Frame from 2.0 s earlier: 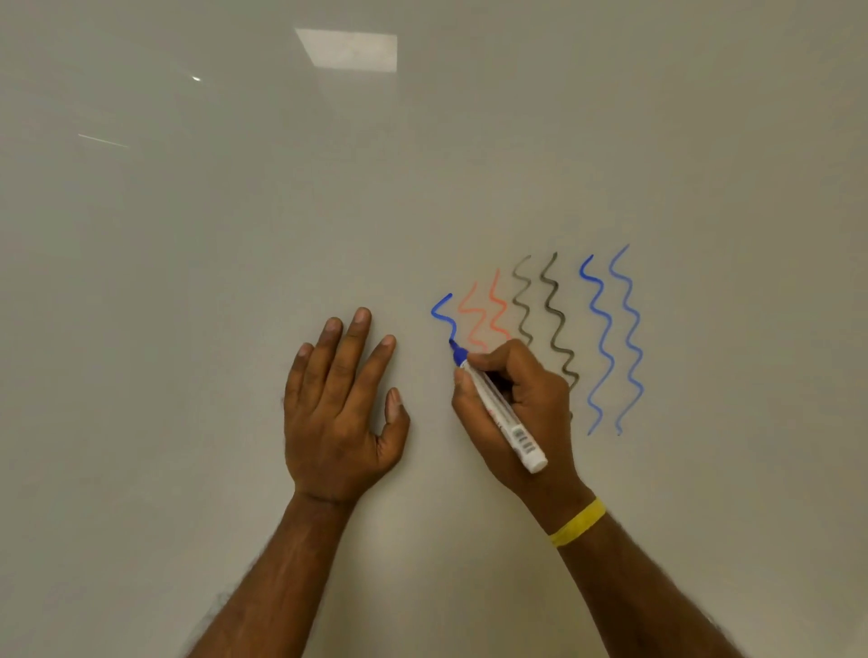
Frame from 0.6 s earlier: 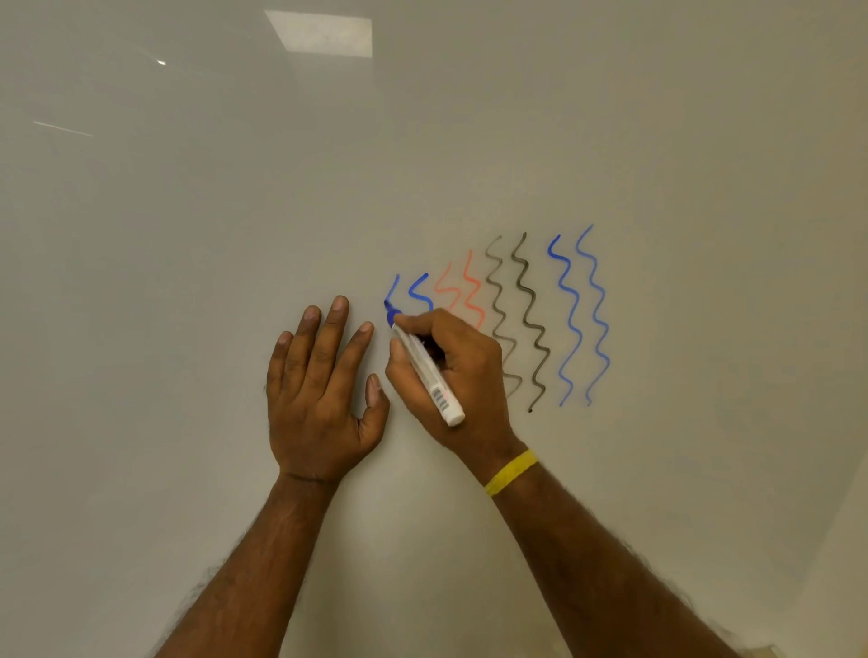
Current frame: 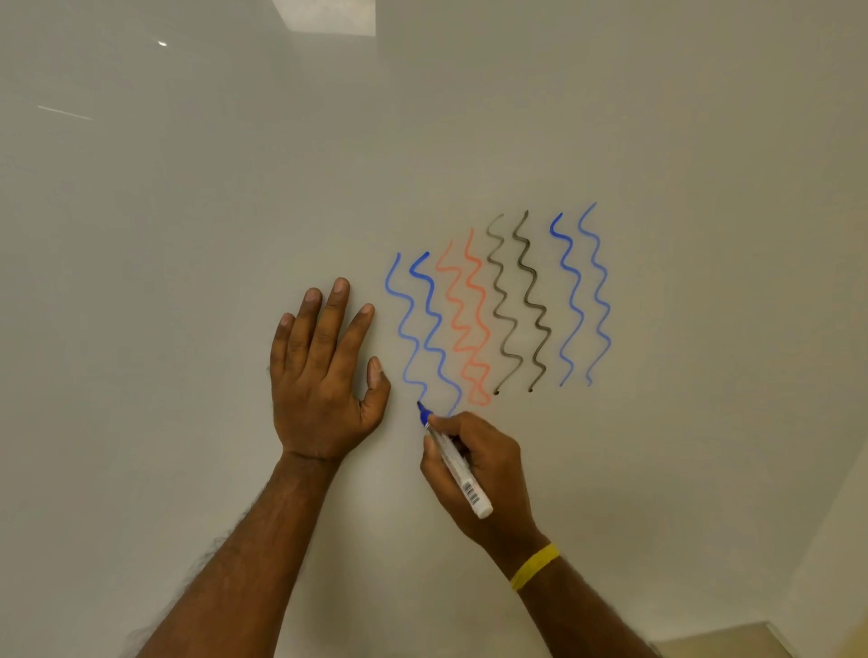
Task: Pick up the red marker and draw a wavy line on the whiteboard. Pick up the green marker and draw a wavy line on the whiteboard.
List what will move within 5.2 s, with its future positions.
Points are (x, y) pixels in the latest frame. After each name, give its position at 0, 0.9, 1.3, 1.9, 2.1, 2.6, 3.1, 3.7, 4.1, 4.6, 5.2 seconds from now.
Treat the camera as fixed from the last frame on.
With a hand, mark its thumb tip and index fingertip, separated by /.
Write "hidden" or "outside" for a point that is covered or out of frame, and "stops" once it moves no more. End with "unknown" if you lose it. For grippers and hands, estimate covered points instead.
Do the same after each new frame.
white marker with blue tip: (456, 460) (537, 509) (586, 585) outside outside outside outside outside outside outside outside
left hand: (366, 352)/(358, 301) (430, 474)/(396, 409) (496, 654)/(482, 577) outside outside outside outside outside outside outside outside
right hand: (431, 440)/(434, 429) (501, 490)/(501, 476) (557, 578)/(549, 569) outside outside outside outside outside outside outside outside/(657, 651)

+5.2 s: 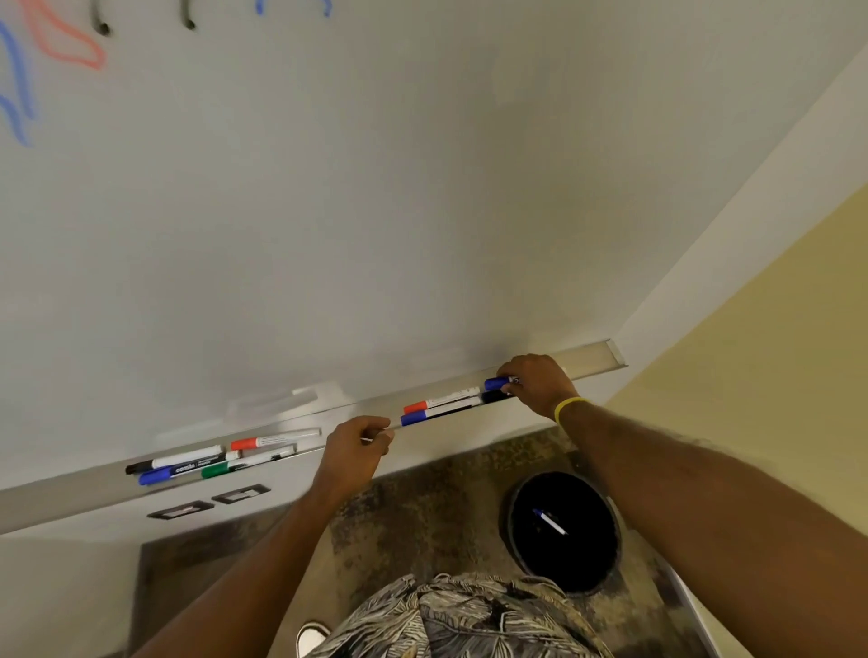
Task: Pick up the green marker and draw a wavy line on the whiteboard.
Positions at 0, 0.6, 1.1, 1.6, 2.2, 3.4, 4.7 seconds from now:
white marker with red tip: (277, 438) (277, 438) (277, 438) (277, 438) (269, 441) (287, 476) (380, 463)
red marker cap: (243, 444) (243, 444) (243, 444) (243, 444) (243, 444) (268, 471) (321, 443)
left hand: (386, 431)/(385, 422) (378, 429)/(376, 422) (363, 450)/(359, 419) (284, 508)/(251, 446) (211, 517)/(187, 457) (245, 468)/(254, 475) (319, 441)/(318, 439)
right hand: (503, 385)/(500, 374) (504, 388)/(503, 376) (468, 401)/(475, 379) (355, 459)/(360, 426) (275, 440)/(277, 427) (260, 481)/(265, 473) (363, 457)/(365, 464)

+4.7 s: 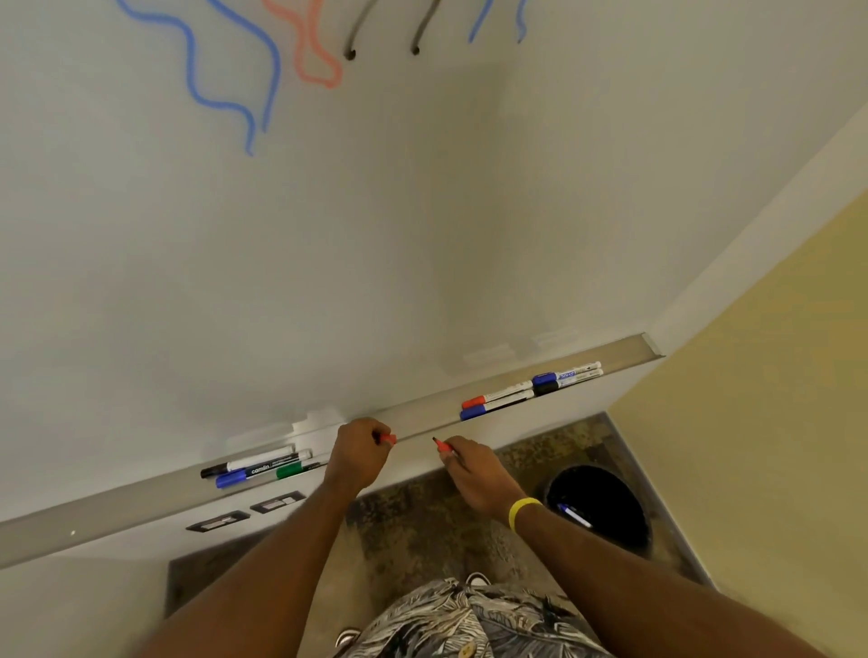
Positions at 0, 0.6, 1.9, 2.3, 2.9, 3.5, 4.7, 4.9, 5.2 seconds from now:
white marker with red tip: (453, 454) (465, 438) (130, 201) outside (153, 116) outside (293, 269) (300, 294) (386, 362)
left hand: (392, 437)/(389, 435) (394, 431)/(396, 434) outside outside outside outside outside (83, 159)/outside (258, 357)/(198, 284)
right hand: (442, 448)/(441, 456) (448, 432)/(446, 433) (159, 204)/(129, 140) outside (92, 92)/(68, 30) outside (260, 251)/(255, 237) (256, 278)/(263, 268) (350, 348)/(349, 344)

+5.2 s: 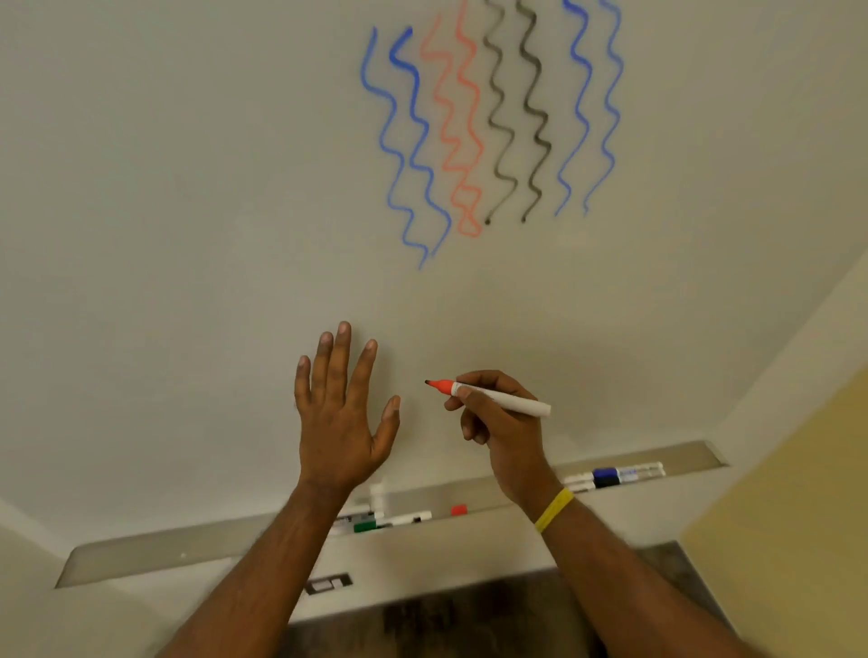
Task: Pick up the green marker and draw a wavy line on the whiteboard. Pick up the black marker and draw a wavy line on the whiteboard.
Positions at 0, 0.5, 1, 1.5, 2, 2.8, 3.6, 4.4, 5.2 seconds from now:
white marker with red tip: (490, 397) (540, 495) (568, 541) (587, 539) (598, 507) (587, 517) (610, 575) (738, 656) hidden
red marker cap: (458, 510) (458, 510) (458, 510) (481, 513) (509, 516) (541, 530) (584, 571) (716, 618) hidden
left hand: (393, 393)/(366, 340) (453, 521)/(441, 473) (467, 535)/(467, 498) (459, 505)/(475, 504) (514, 519)/(516, 505) (548, 537)/(551, 529) (589, 571)/(580, 565) (626, 605)/(622, 583) (587, 602)/(551, 552)
right hand: (463, 388)/(459, 388) (519, 490)/(515, 491) (547, 530)/(543, 531) (568, 528)/(565, 526) (579, 504)/(574, 502) (567, 517)/(556, 520) (605, 560)/(608, 560) (741, 602)/(748, 586) (662, 641)/(673, 585)

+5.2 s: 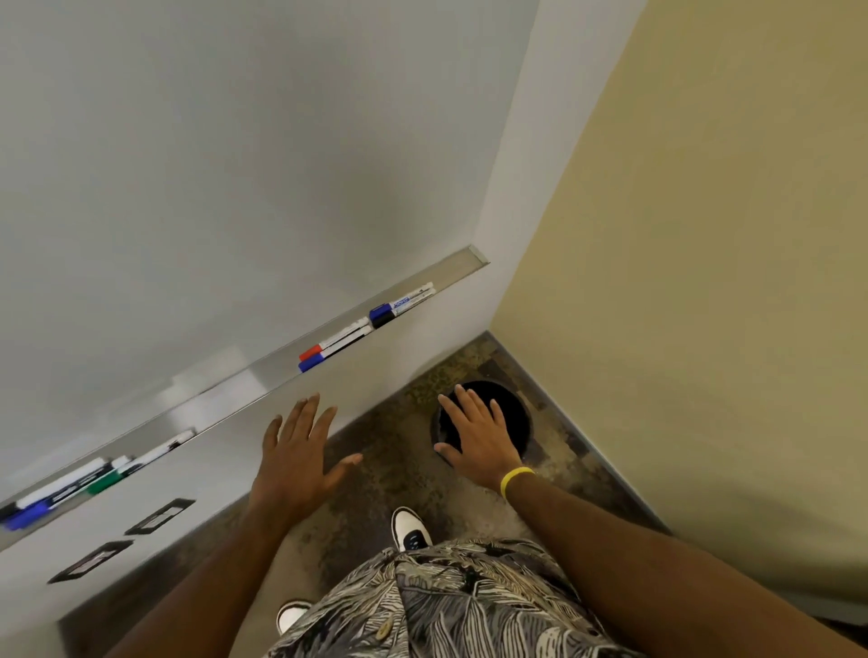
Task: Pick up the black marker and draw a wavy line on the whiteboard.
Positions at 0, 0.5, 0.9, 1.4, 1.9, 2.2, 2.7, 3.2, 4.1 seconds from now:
white marker with green tip: (142, 460) (142, 460) (142, 460) (142, 460) (149, 457) (149, 454) (165, 457) (205, 463) (270, 406)
green marker cap: (104, 482) (104, 482) (104, 482) (103, 482) (109, 479) (108, 477) (121, 478) (181, 465) (180, 425)
left hand: (359, 449)/(332, 413) (229, 502)/(199, 465) (135, 553)/(97, 510) (63, 569)/(24, 528) (46, 576)/(14, 537) (53, 545)/(18, 515) (108, 484)/(122, 474) (167, 467)/(185, 467) (182, 429)/(186, 421)
right hand: (436, 441)/(443, 392) (290, 471)/(282, 415) (189, 504)/(176, 454) (134, 469)/(140, 446) (142, 468)/(142, 449) (138, 461)/(142, 445) (146, 470)/(154, 455) (178, 469)/(204, 465) (245, 407)/(263, 411)

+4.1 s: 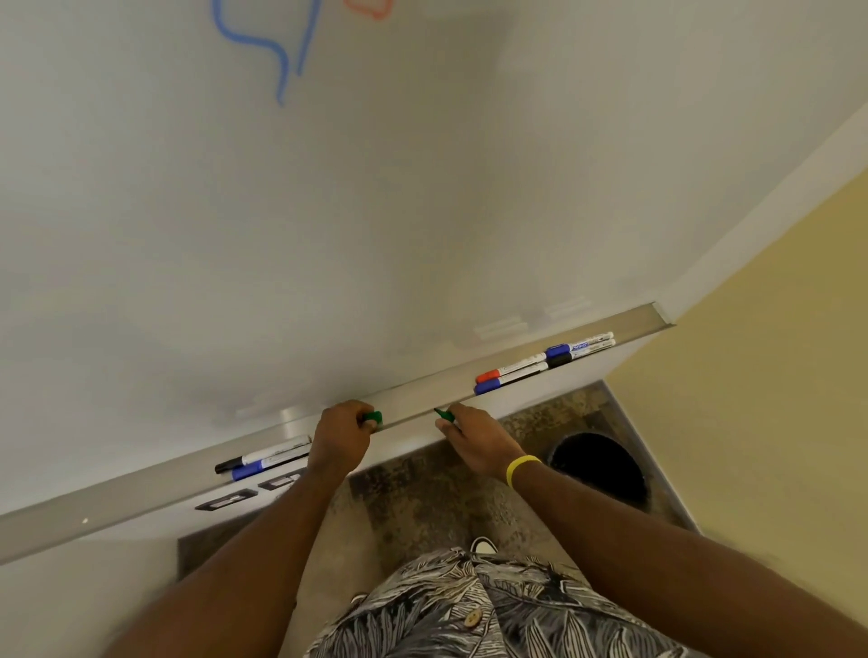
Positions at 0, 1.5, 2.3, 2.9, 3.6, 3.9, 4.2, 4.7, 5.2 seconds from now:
white marker with green tip: (453, 422) (419, 339) hidden (228, 143) outside (243, 87) (295, 208) (378, 222) (463, 331)
green marker cap: (372, 417) (375, 450) stops
left hand: (372, 421)/(374, 413) (203, 222)/(140, 149) (48, 37)/outside (56, 51)/outside (66, 61)/outside (58, 62)/outside (74, 73)/outside (172, 131)/outside (354, 350)/(318, 284)
right hand: (439, 419)/(446, 425) (392, 331)/(366, 293) unknown

